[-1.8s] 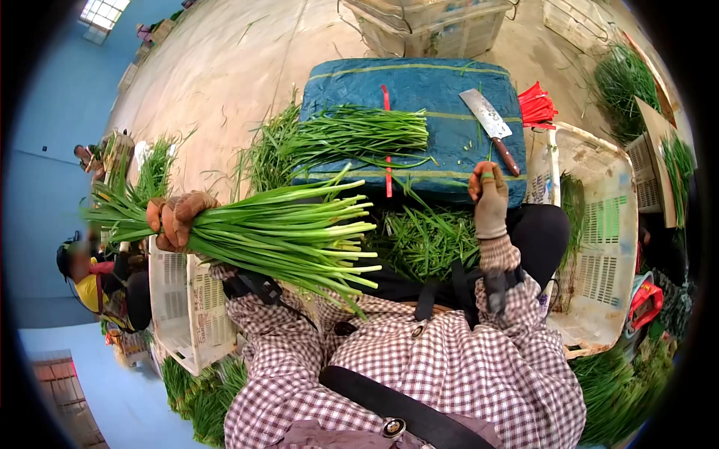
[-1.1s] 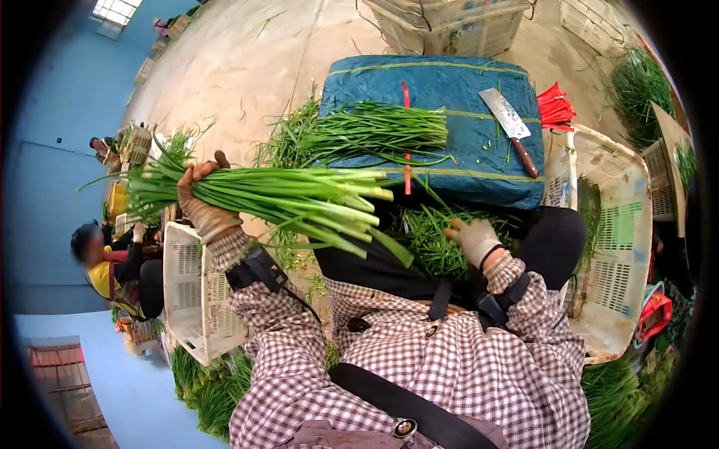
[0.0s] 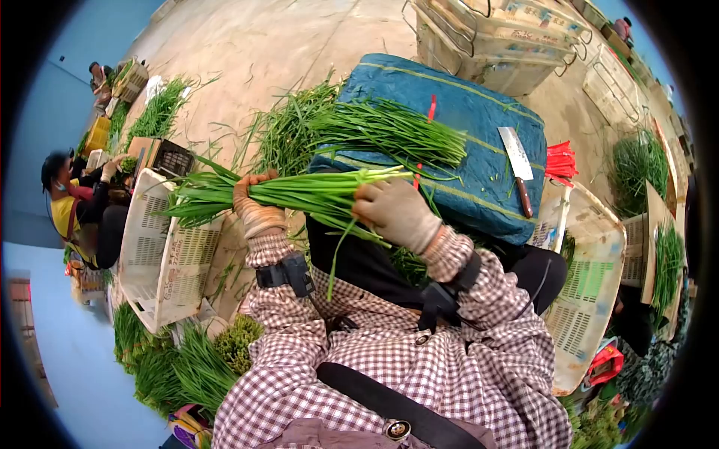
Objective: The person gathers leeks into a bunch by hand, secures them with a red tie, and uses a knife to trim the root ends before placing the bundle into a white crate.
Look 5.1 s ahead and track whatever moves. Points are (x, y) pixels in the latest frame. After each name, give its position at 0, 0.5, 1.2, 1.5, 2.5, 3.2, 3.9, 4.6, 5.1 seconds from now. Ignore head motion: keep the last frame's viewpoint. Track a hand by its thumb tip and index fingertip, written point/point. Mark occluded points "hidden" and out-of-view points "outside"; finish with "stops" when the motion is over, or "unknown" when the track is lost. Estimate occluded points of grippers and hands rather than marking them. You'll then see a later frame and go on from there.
bunch of green leeks: (298, 196) (307, 202) (309, 194) (308, 197) (318, 195) (346, 195) (316, 205) stops
left hand: (245, 170)/(249, 179) (250, 185)/(261, 180) (274, 180)/(284, 176) (255, 194)/(259, 195) (260, 191)/(265, 194) (330, 170)/(336, 170) (265, 193)/(275, 187) (269, 196)/(278, 193) (271, 196)/(281, 192)
right hand: (362, 215)/(363, 205) (395, 212)/(406, 186) (464, 248)/(459, 230) (446, 236)/(449, 219) (401, 180)/(404, 172) (363, 220)/(370, 209) (424, 218)/(426, 217) (424, 201)/(424, 199) (389, 215)/(381, 218)

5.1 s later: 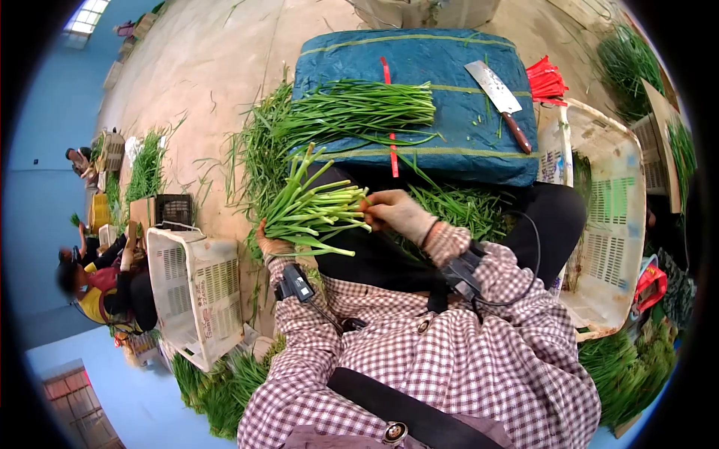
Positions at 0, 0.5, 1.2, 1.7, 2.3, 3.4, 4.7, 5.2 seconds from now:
bunch of green leeks: (306, 211) (276, 228) (343, 113) (352, 111) (349, 115) (356, 114) stops
bunch of green leeks: (582, 180) (582, 180) (582, 180) (582, 180) (582, 180) (582, 180) (566, 193) (570, 194)
left hand: (259, 218)/(268, 210) (201, 221)/(205, 218) (259, 88)/(266, 96) (312, 100)/(317, 107) (388, 138)/(376, 86) (388, 128)/(392, 94) (375, 127)/(383, 92) (384, 123)/(390, 91)
right hand: (366, 205)/(359, 210) (444, 171)/(452, 159) (469, 167)/(473, 163) (388, 146)/(365, 102) (389, 115)/(375, 96) (623, 158)/(626, 151) (562, 220)/(574, 224) (564, 223)/(578, 225)

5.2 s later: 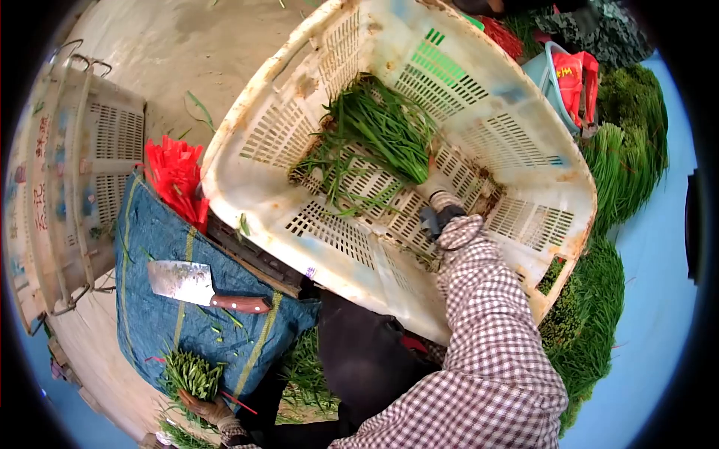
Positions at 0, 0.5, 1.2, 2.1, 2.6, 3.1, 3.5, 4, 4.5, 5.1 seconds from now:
bunch of green leeks: (388, 132) (479, 228) (53, 304) (186, 332) (213, 316) (231, 334) (237, 349) (234, 361) (221, 361) (201, 389)
left hand: (207, 387)/(179, 386) (217, 387)/(177, 386) (230, 405)/(185, 407) (223, 389)/(226, 371) (280, 407)/(246, 372) (299, 404)/(280, 376) (272, 407)/(281, 386) (281, 416)/(284, 398) (264, 411)/(274, 401) (245, 440)/(254, 431)
right hand: (415, 184)/(433, 153) (518, 254)/(525, 219) (188, 392)/(143, 358) (268, 405)/(249, 374) (281, 391)/(274, 362) (270, 390)/(274, 366) (275, 396)/(282, 383) (272, 406)/(270, 402) (310, 434)/(316, 426) (329, 440)/(325, 423)

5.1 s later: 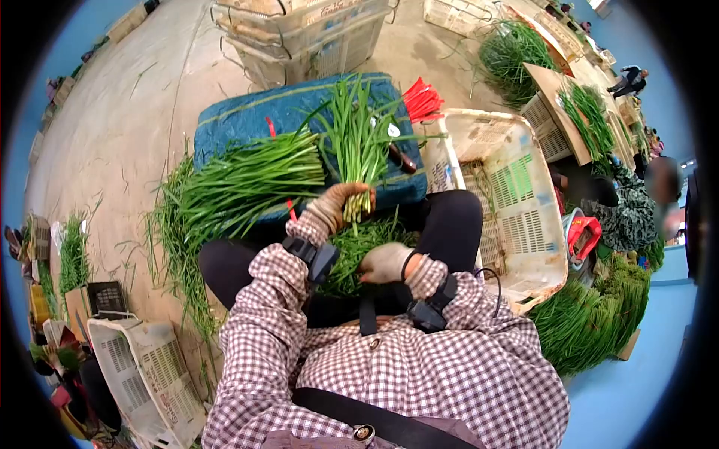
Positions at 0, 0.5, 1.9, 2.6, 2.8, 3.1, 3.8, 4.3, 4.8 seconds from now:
bunch of green leeks: (357, 146) (374, 149) (212, 56) (359, 121) (359, 131) (356, 143) (367, 164) (376, 143) (360, 74)
left hand: (364, 182)/(371, 188) (374, 219)/(374, 201) (212, 45)/(222, 46) (377, 153)/(380, 157) (372, 177)/(378, 180) (369, 186)/(369, 187) (371, 242)/(352, 222) (370, 238)/(352, 205) (388, 135)/(370, 116)
right hand: (362, 277)/(364, 267) (386, 232)/(387, 231) (349, 96)/(355, 99) (381, 166)/(384, 171) (379, 175)/(379, 179) (373, 182)/(372, 187) (357, 174)/(366, 161) (362, 173)/(366, 157) (360, 144)/(364, 99)

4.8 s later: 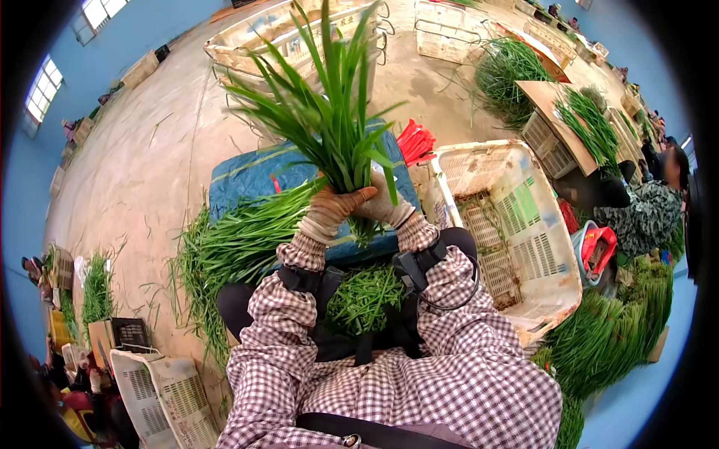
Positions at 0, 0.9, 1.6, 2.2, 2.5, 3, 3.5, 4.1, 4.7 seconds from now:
bunch of green leeks: (337, 135) (261, 152) (245, 166) (224, 175) (223, 238) (227, 243) (219, 257) (238, 259) (225, 260)
left hand: (369, 190)/(354, 172) (269, 140)/(278, 145) (232, 139)/(241, 150) (195, 148)/(202, 152) (153, 200)/(158, 199) (168, 213)/(170, 206) (160, 245)/(160, 235) (178, 234)/(180, 228) (171, 241)/(173, 237)
right hand: (342, 202)/(341, 160) (352, 225)/(366, 201) (373, 238)/(370, 242) (365, 308)/(346, 291) (350, 245)/(351, 230) (318, 262)/(316, 247) (351, 298)/(343, 296) (286, 249)/(280, 243) (357, 281)/(355, 283)

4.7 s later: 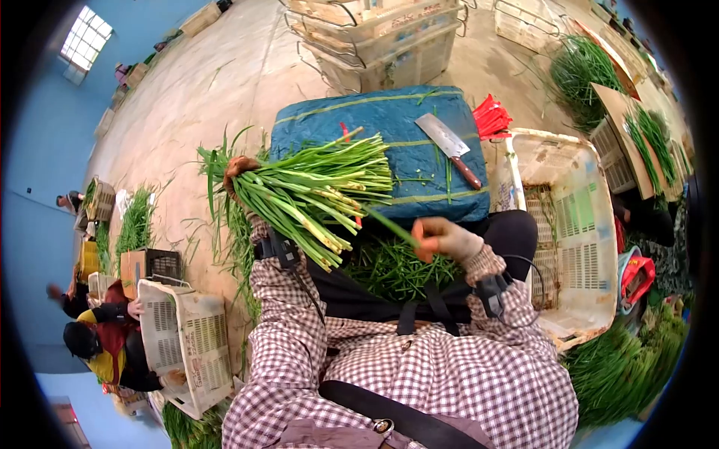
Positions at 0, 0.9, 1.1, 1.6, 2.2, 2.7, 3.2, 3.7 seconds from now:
bunch of green leeks: (281, 200) (264, 187) (257, 178) (340, 151) (377, 157) (316, 104) (366, 110) (387, 133)
left hand: (226, 173)/(228, 170) (218, 162)/(218, 157) (219, 155)/(220, 149) (360, 153)/(367, 151) (385, 140)/(394, 150) (309, 76)/(315, 82) (388, 132)/(396, 121) (417, 146)/(414, 131)
right hand: (422, 242)/(419, 245) (424, 254)/(424, 249) (428, 230)/(431, 224) (400, 161)/(401, 153) (422, 193)/(423, 185) (427, 289)/(427, 280) (389, 140)/(384, 131) (423, 127)/(428, 119)

